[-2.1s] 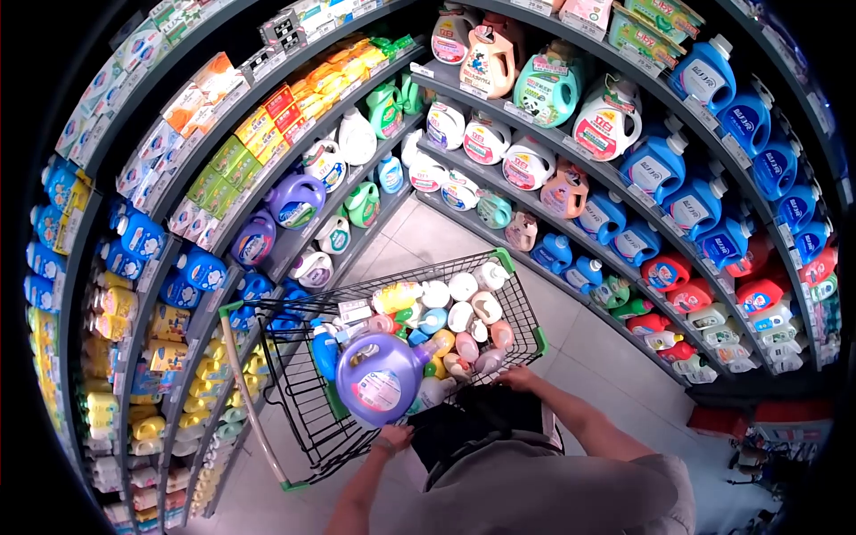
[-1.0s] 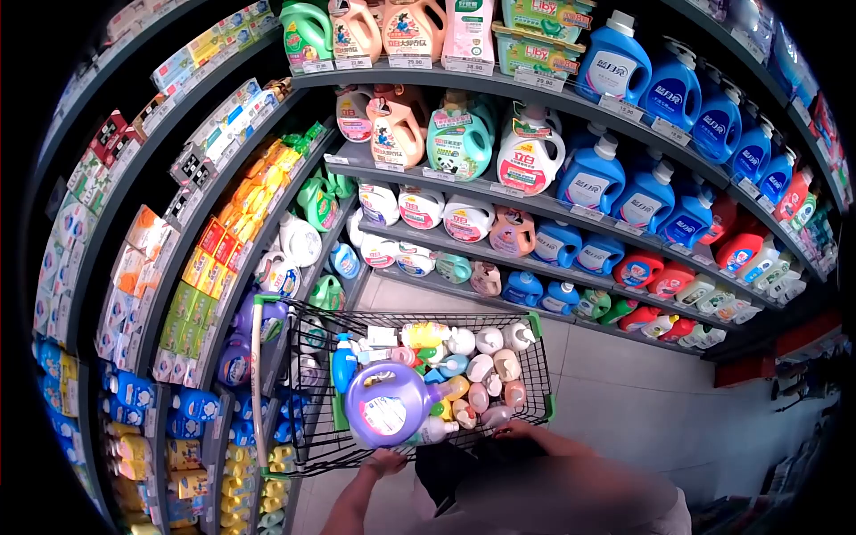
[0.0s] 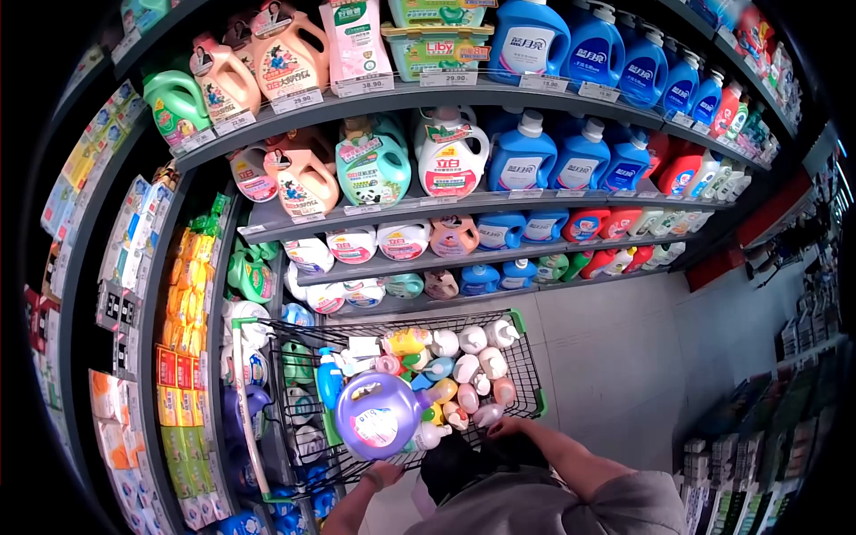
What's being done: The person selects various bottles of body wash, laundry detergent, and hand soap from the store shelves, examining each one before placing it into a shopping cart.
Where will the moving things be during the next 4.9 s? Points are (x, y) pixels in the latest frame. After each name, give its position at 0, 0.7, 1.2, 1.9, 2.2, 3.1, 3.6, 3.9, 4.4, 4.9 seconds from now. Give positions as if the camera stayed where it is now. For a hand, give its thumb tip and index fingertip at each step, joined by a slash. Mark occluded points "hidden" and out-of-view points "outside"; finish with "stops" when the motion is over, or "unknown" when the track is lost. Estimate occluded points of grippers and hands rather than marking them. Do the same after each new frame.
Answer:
black wire shopping cart: (395, 395) (408, 377) (427, 365) (437, 364) stops
blue detergent jug with white cap: (523, 158) (523, 158) (523, 158) (522, 158) (535, 179) (551, 321) (561, 326) (560, 325) (621, 323) (620, 325)
left hand: (403, 473)/(398, 470) (400, 461)/(394, 458) (413, 451)/(411, 450) (438, 476)/(429, 472) (439, 452)/(433, 447) (518, 356)/(526, 341) (533, 361)/(542, 347) (596, 360)/(565, 337) (633, 376)/(635, 362) (635, 376)/(640, 362)
right hand: (489, 440)/(486, 437) (488, 439)/(481, 431) (553, 173)/(562, 146) (540, 171)/(543, 134) (542, 196)/(540, 163) (598, 288)/(579, 267) (604, 295)/(591, 283) (564, 306)/(559, 304) unknown

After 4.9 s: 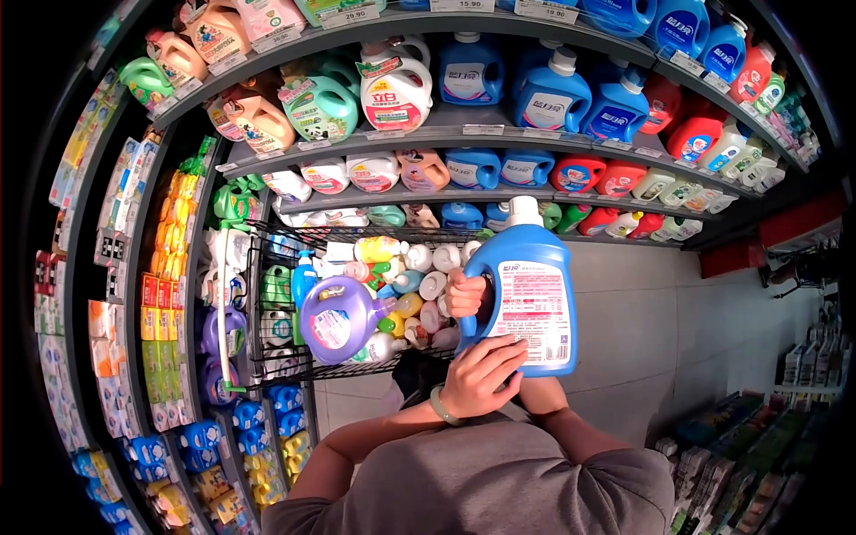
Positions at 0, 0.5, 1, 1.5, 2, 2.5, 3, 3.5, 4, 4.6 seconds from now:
blue detergent jug with white cap: (522, 297) (509, 295) (444, 295) (424, 322) (449, 291) (448, 304) (454, 316) (443, 316) (437, 314) (435, 272)
left hand: (514, 369)/(523, 354) (487, 337)/(469, 301) (432, 324)/(427, 318) (414, 338)/(405, 337) (429, 294)/(422, 299) (427, 299)/(417, 289) (440, 311)/(428, 296) (428, 302)/(420, 283) (415, 302)/(401, 281) (411, 240)/(413, 233)

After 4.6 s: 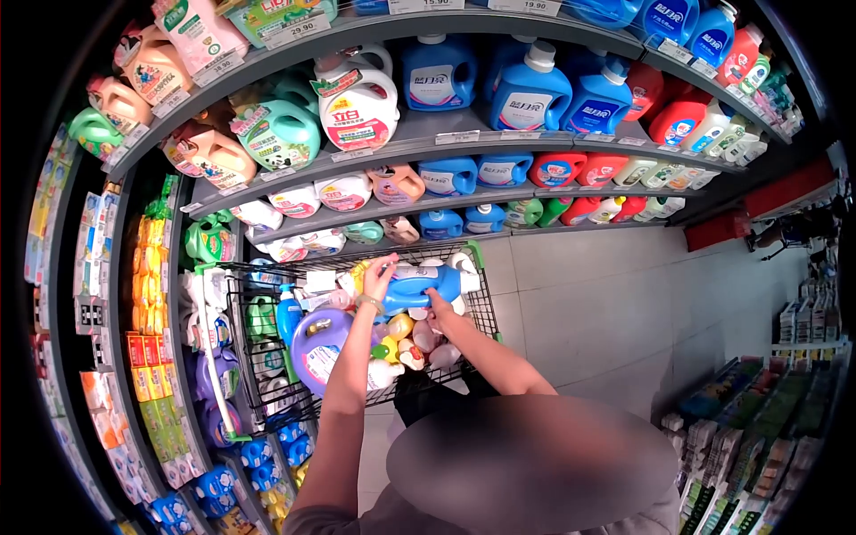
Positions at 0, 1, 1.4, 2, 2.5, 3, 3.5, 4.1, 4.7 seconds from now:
black wire shopping cart: (354, 334) (358, 328) (359, 334) (381, 351) (407, 357) (439, 348) (491, 341) (525, 328) (555, 310)
blue detergent jug with white cap: (421, 286) (574, 283) stops
left hand: (393, 266)/(395, 259) (390, 411)/(384, 393) (402, 403)/(390, 398) (421, 427)/(407, 425) (433, 436)/(434, 431) (466, 433)/(454, 427) (517, 422)/(507, 417) (549, 395)/(546, 389) (576, 383)/(568, 379)
right hand: (425, 289)/(426, 301) (471, 376)/(478, 367) (470, 378)/(479, 370) (491, 411)/(499, 402) (511, 429)/(519, 418) (534, 422)/(538, 416) (580, 405)/(582, 398) (620, 378)/(622, 373) (632, 358)/(633, 353)

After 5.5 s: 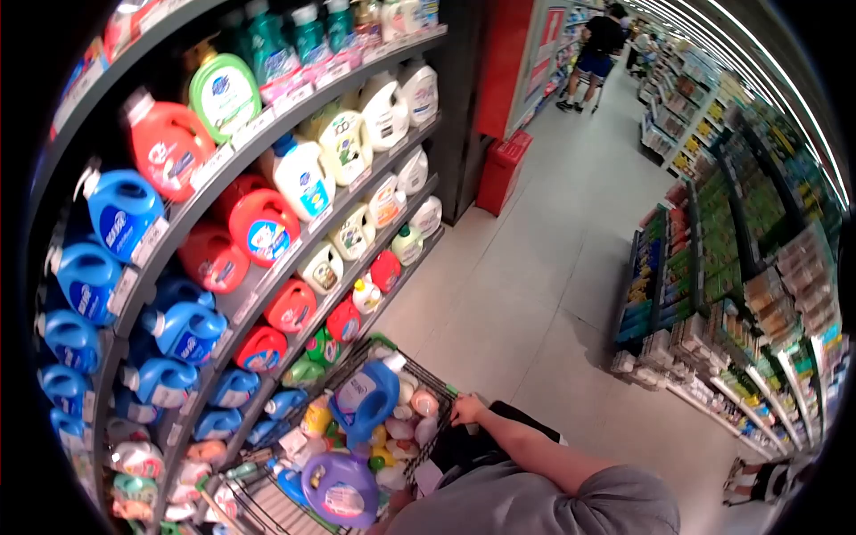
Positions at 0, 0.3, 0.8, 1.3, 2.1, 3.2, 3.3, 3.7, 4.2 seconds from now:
black wire shopping cart: (341, 448) (341, 453) (354, 459) (343, 454) (332, 476) stops
white detergent jug with blue cap: (302, 178) (302, 178) (302, 178) (301, 178) (322, 285) (362, 430) (362, 427) (379, 391) (381, 370)
left hand: (417, 487)/(411, 489) (420, 486)/(414, 489) (425, 483)/(418, 489) (427, 454)/(421, 458) (373, 389)/(346, 386) (372, 469)/(370, 448) (375, 464)/(371, 447) (426, 436)/(403, 431) (433, 433)/(417, 421)
right hand: (454, 426)/(454, 420) (450, 406)/(454, 403) (368, 206)/(368, 203) (323, 166)/(305, 152) (329, 274)/(301, 254) (326, 400)/(328, 400) (327, 382)/(332, 392) (355, 382)/(360, 399) (414, 361)/(414, 380)

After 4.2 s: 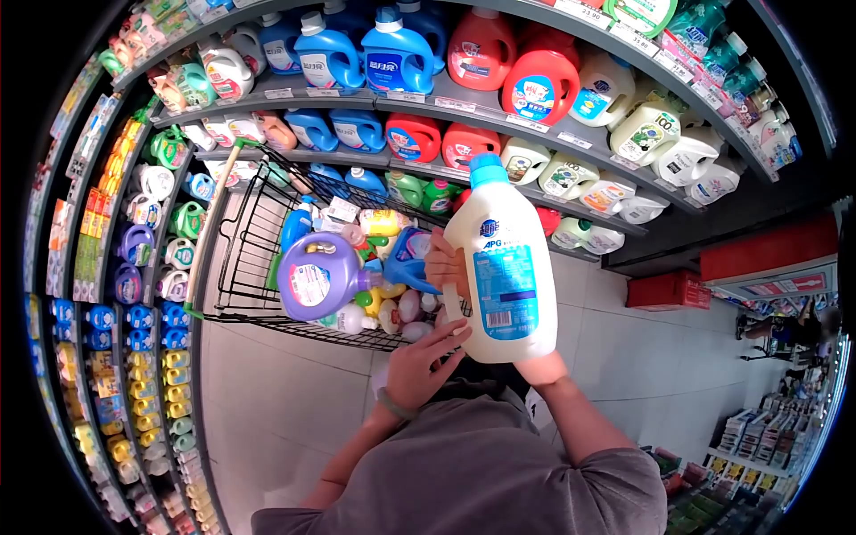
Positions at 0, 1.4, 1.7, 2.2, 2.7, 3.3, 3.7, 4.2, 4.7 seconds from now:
black wire shopping cart: (334, 261) (334, 261) (334, 261) (334, 261) (334, 261) (334, 261) (334, 261) (334, 261) (353, 270)
white detergent jug with blue cap: (500, 270) (454, 239) (463, 266) (545, 338) (453, 276) (440, 290) (421, 332) (432, 324) (428, 322)
left hand: (462, 354)/(469, 332) (427, 293)/(413, 263) (434, 285)/(404, 259) (462, 336)/(421, 267) (412, 273)/(397, 246) (430, 307)/(428, 303) (324, 325)/(312, 314) (386, 332)/(361, 309) (385, 317)/(360, 316)
right hand: (527, 300)/(500, 308) (530, 216)/(504, 236) (497, 275)/(481, 257) (580, 312)/(570, 303) (534, 251)/(518, 266) (462, 265)/(461, 283) (396, 305)/(413, 304) (407, 325)/(401, 306) (425, 323)/(427, 297)

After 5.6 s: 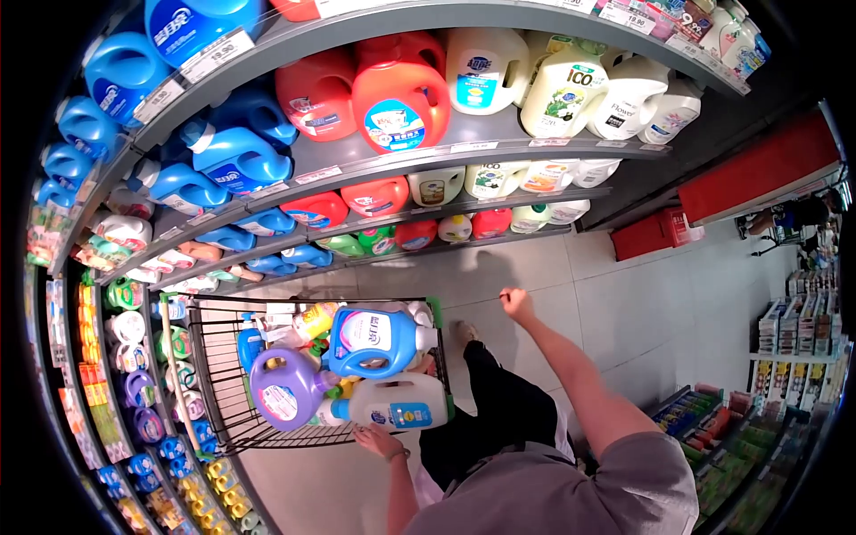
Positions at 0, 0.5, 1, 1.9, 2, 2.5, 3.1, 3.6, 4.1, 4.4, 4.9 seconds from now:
white Flower detergent jug: (626, 99) (626, 99) (626, 99) (628, 100) (626, 99) (648, 123) (636, 152) (605, 181) (547, 301) (480, 358) (393, 379)
left hand: (376, 424)/(360, 424) (374, 434)/(383, 416) (380, 417)/(386, 411) (528, 434)/(515, 446) (537, 426)/(523, 437) (600, 224)/(574, 204) (598, 208)/(603, 180) (598, 260)/(589, 237) (564, 357)/(548, 341) (502, 417)/(487, 391) (419, 432)/(416, 410)
right hand: (503, 295)/(502, 296) (589, 175)/(586, 170) (645, 95)/(650, 90) (643, 104)/(639, 102) (640, 104)/(637, 101) (662, 126)/(664, 120) (680, 137)/(672, 137) (643, 144)/(641, 146) (560, 256)/(561, 256) (481, 330)/(494, 318) (361, 346)/(374, 339)

